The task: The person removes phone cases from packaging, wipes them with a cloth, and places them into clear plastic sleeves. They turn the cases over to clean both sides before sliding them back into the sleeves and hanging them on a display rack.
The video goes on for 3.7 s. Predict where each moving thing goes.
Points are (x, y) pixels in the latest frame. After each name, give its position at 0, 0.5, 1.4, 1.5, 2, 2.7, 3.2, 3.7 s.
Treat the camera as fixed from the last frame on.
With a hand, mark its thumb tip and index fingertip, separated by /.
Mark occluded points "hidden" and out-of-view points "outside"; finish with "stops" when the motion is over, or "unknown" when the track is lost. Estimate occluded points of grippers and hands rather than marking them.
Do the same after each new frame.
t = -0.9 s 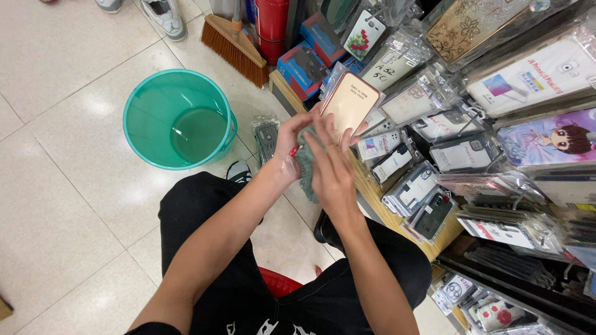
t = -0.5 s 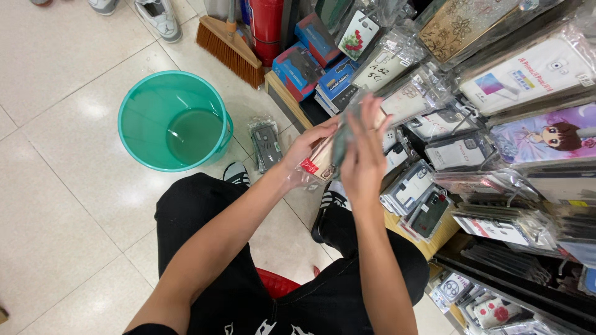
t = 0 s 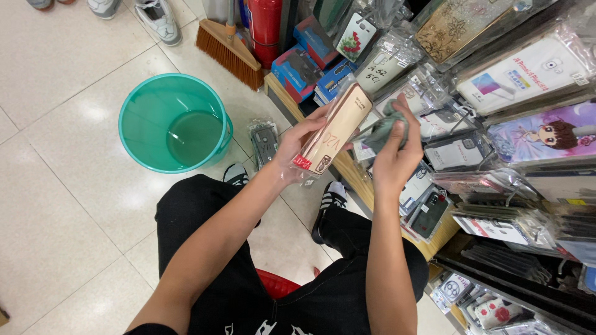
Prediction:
rose-gold phone case in clear plastic sleeve: (335, 130) (345, 134) (348, 166) (347, 172) (325, 162) (313, 111) (334, 118) (294, 104)
gray-green cleaning cloth: (384, 133) (372, 148) (447, 173) (400, 156) (337, 127) (309, 179) (308, 149) (319, 193)
left hand: (328, 122)/(344, 105) (333, 124)/(322, 75) (348, 149)/(366, 129) (353, 148)/(372, 133) (335, 129)/(337, 140) (305, 90)/(320, 81) (325, 113)/(340, 102) (273, 89)/(298, 80)
right hand: (401, 121)/(393, 102) (380, 121)/(379, 112) (495, 157)/(504, 122) (437, 131)/(445, 105) (337, 136)/(327, 116) (335, 177)/(319, 153) (316, 143)/(307, 123) (348, 165)/(328, 166)

